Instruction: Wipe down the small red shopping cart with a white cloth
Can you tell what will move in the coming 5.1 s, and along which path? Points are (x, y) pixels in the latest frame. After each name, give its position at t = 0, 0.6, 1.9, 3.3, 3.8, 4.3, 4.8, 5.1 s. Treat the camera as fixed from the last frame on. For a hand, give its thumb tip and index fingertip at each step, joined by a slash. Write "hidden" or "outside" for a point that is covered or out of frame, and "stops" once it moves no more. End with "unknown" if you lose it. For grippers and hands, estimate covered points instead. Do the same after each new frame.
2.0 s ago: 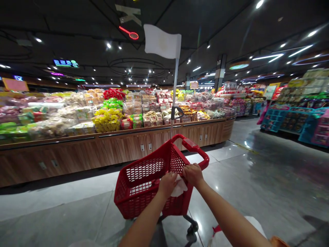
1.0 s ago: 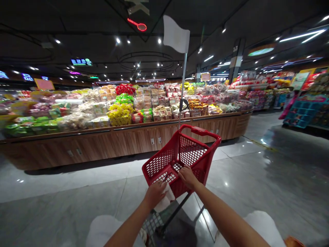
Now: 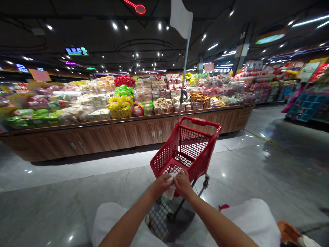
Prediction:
small red shopping cart: (185, 155) (189, 155) (171, 155) (160, 159) (161, 157) (170, 157) (173, 159) (174, 158)
white cloth: (170, 187) (172, 177) (173, 166) (150, 164) (156, 163) (160, 157) (149, 164) (143, 153)
left hand: (170, 185)/(175, 181) (172, 174)/(175, 172) (174, 172)/(178, 163) (151, 161)/(152, 159) (156, 160)/(160, 158) (161, 159)/(164, 156) (139, 171)/(147, 169) (138, 153)/(146, 150)
right hand: (173, 177)/(173, 184) (189, 174)/(188, 177) (180, 172)/(180, 171) (185, 167)/(186, 169) (186, 166)/(187, 168) (177, 164)/(171, 158) (181, 162)/(176, 159) (170, 159)/(168, 157)

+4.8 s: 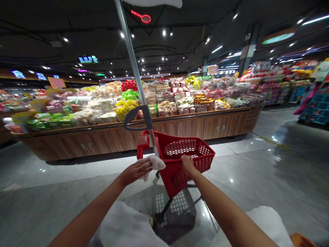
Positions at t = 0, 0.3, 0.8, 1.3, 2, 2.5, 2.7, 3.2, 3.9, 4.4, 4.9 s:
small red shopping cart: (177, 161) (178, 159) (184, 159) (187, 156) (188, 152) (187, 152) (187, 151) (186, 153) (185, 156) (182, 160) (182, 160)
white cloth: (154, 165) (148, 154) (165, 151) (183, 147) (182, 145) (179, 150) (175, 151) (162, 156) (183, 168) (183, 167) (168, 171)
left hand: (144, 171)/(152, 169) (144, 154)/(151, 151) (161, 150)/(165, 148) (182, 155)/(185, 151) (185, 149)/(187, 140) (185, 147)/(186, 144) (179, 141)/(180, 142) (164, 147)/(165, 151) (186, 159)/(189, 160) (181, 159)/(183, 161) (170, 166)/(171, 165)
right hand: (184, 164)/(180, 161) (174, 160)/(172, 159) (180, 150)/(182, 158) (204, 147)/(205, 147) (191, 151)/(190, 147) (189, 153)/(188, 147) (189, 153)/(187, 147) (201, 151)/(197, 147) (196, 156)/(191, 153) (186, 163)/(187, 164) (204, 163)/(200, 160)

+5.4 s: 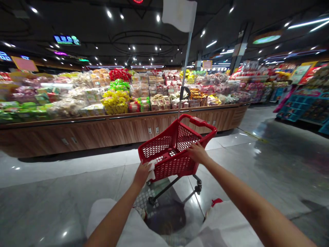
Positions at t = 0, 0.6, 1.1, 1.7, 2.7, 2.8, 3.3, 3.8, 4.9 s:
small red shopping cart: (175, 150) (177, 150) (177, 150) (175, 150) (168, 149) (167, 150) (167, 149) (167, 149) (169, 150)
white cloth: (151, 170) (165, 177) (157, 171) (174, 176) (166, 173) (165, 173) (174, 179) (167, 179) (159, 178)
left hand: (148, 170)/(153, 167) (164, 176)/(168, 172) (155, 171)/(159, 167) (170, 177)/(173, 171) unknown
right hand: (190, 156)/(185, 151) (177, 170)/(176, 174) (184, 166)/(183, 171) (169, 149)/(170, 152) (180, 172)/(176, 162) (179, 172)/(175, 162) (179, 172)/(174, 165) (177, 175)/(174, 164) (180, 175)/(179, 175)

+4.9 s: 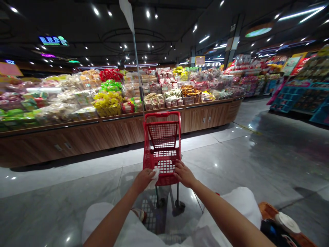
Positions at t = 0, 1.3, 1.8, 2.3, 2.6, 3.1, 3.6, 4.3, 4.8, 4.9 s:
small red shopping cart: (162, 149) (170, 149) (165, 149) (155, 153) (151, 155) (150, 154) (151, 152) (149, 148) stops
white cloth: (154, 178) (161, 168) (168, 164) (173, 172) (158, 168) (169, 171) (137, 159) (141, 154) (164, 156) (152, 154)
left hand: (154, 177)/(156, 173) (161, 160)/(165, 160) (172, 168)/(174, 162) (172, 170)/(172, 164) (160, 166)/(160, 162) (170, 166)/(169, 163) (140, 157)/(141, 154) (141, 151)/(144, 149) (163, 152)/(164, 151) (151, 151)/(153, 150)
right hand: (174, 173)/(173, 173) (183, 170)/(183, 177) (178, 170)/(178, 171) (179, 170)/(179, 170) (179, 168)/(180, 168) (177, 167)/(179, 168) (177, 162)/(179, 164) (175, 150)/(176, 153) stops

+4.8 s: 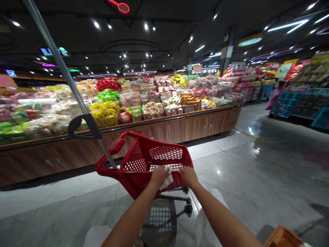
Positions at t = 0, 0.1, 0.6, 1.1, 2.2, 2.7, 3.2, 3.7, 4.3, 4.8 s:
small red shopping cart: (147, 166) (148, 167) (149, 166) (152, 165) (162, 162) (168, 163) (170, 157) (169, 155) (171, 163) (168, 166)
white cloth: (167, 178) (152, 176) (158, 178) (147, 174) (132, 170) (137, 164) (154, 157) (155, 155) (164, 162) (170, 169)
left hand: (165, 172)/(166, 171) (151, 171)/(154, 170) (157, 171)/(158, 169) (145, 170)/(147, 168) (138, 165)/(136, 164) (134, 160)/(140, 154) (155, 154)/(156, 150) (156, 148)/(157, 147) (166, 155)/(165, 153) (174, 165)/(171, 157)
right hand: (179, 170)/(180, 171) (180, 169)/(181, 171) (163, 178)/(161, 169) (163, 181)/(163, 166) (142, 164)/(140, 161) (156, 162)/(152, 163) (178, 157)/(178, 153) (172, 161)/(177, 164) (180, 165)/(183, 170) (181, 165)/(183, 171)

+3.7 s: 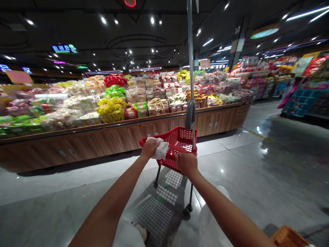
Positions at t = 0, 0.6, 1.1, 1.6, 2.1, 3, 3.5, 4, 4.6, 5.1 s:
small red shopping cart: (174, 149) (175, 156) (172, 159) (169, 160) (168, 161) (172, 161) (176, 160) (175, 162) (175, 167) (171, 168)
white cloth: (160, 149) (168, 155) (174, 162) (159, 161) (155, 161) (149, 163) (168, 171) (164, 175) (151, 155) (171, 172)
left hand: (161, 142)/(161, 142) (170, 149)/(169, 147) (179, 159)/(176, 151) (159, 155)/(159, 150) (154, 151)/(153, 150) (147, 163)/(146, 157) (173, 173)/(172, 160) (164, 164)/(166, 163) (144, 152)/(148, 142) (160, 173)/(171, 173)
right hand: (176, 155)/(181, 158) (184, 159)/(187, 164) (185, 159)/(187, 164) (183, 158)/(185, 164) (183, 158)/(184, 164) (192, 155)/(193, 158) (176, 158)/(173, 156) (183, 155)/(181, 160) (191, 158)/(189, 165) (191, 156)/(189, 164)

